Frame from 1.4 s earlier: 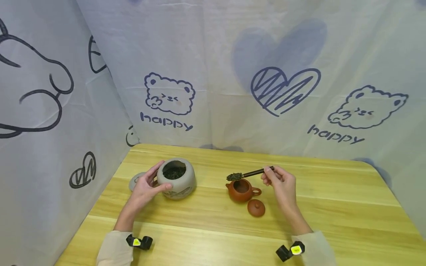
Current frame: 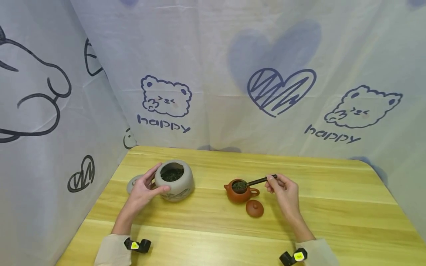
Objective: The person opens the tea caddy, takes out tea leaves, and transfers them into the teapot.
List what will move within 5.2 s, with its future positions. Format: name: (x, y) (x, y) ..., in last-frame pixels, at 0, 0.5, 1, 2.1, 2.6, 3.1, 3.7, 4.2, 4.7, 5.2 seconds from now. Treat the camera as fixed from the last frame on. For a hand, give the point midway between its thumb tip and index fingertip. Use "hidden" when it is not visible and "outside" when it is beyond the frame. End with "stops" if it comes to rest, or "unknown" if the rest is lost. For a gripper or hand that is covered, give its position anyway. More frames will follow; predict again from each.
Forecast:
dark wooden tea scoop: (256, 182) (253, 182) (252, 182) (247, 176) (229, 170) (209, 164) (191, 163) (183, 164) (181, 168) (181, 170)
right hand: (263, 175) (257, 177) (255, 179) (255, 170) (239, 164) (218, 158) (198, 157) (188, 159) (183, 164) (182, 168)

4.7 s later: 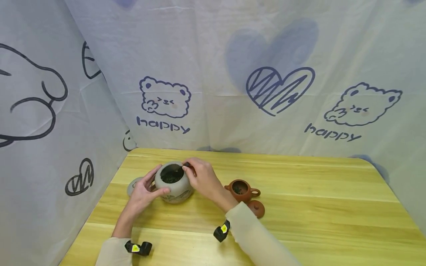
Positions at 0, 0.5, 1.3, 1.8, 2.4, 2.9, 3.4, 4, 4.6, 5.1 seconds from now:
dark wooden tea scoop: (180, 168) (181, 170) (181, 171) (183, 171) (186, 168) (189, 167) (193, 166) (200, 166) (209, 167) (216, 170)
right hand: (183, 164) (182, 168) (185, 166) (188, 164) (194, 162) (198, 160) (202, 159) (210, 159) (218, 161) (225, 164)

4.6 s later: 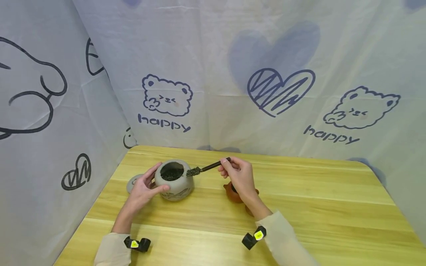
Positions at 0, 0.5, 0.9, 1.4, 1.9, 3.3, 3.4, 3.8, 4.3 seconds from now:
dark wooden tea scoop: (210, 166) (216, 169) (224, 171) (235, 174) (247, 176) (254, 181) stops
right hand: (219, 160) (225, 163) (234, 164) (245, 167) (256, 170) (260, 175) stops

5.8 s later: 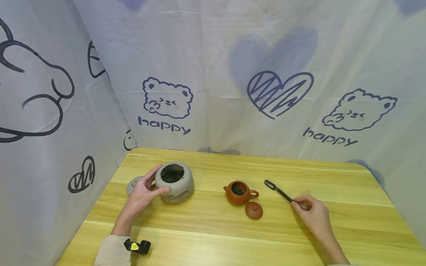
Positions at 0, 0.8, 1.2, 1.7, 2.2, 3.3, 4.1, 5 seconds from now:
red clay teapot lid: (254, 211) (254, 211) (254, 211) (254, 211) (254, 211) (254, 211) (253, 209) (251, 202)
left hand: (166, 174) (166, 174) (166, 174) (167, 172) (174, 169) (220, 176) (225, 185) (226, 185)
right hand: (286, 198) (278, 203) (277, 203) (278, 195) (273, 190) (255, 195) (249, 203) (247, 196)

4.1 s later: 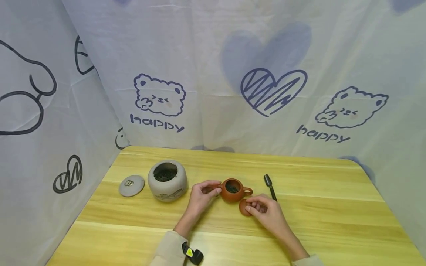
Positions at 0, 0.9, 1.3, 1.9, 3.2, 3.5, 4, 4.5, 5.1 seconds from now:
red clay teapot lid: (246, 208) (245, 201) (241, 194) (233, 186) stops
left hand: (219, 183) (220, 183) (220, 183) (219, 183) (220, 182) (218, 181) (214, 175) (191, 167) (156, 160)
right hand: (243, 201) (241, 195) (237, 190) (228, 180) (229, 181) (230, 179) (229, 173) (218, 169) (203, 169)

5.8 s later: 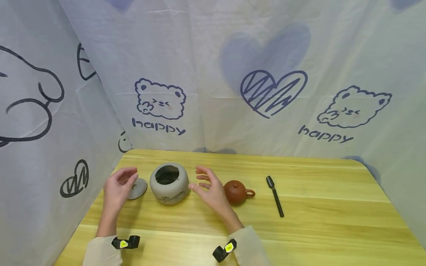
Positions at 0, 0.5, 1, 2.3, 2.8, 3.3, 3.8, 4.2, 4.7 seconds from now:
grey ceramic tea caddy lid: (137, 189) (137, 189) (136, 188) (136, 189) (137, 183) (141, 181) (151, 179) (156, 178) (164, 174)
left hand: (140, 170) (134, 179) (135, 182) (136, 183) (136, 176) (140, 173) (149, 171) (155, 169) (162, 166)
right hand: (192, 173) (186, 178) (182, 179) stops

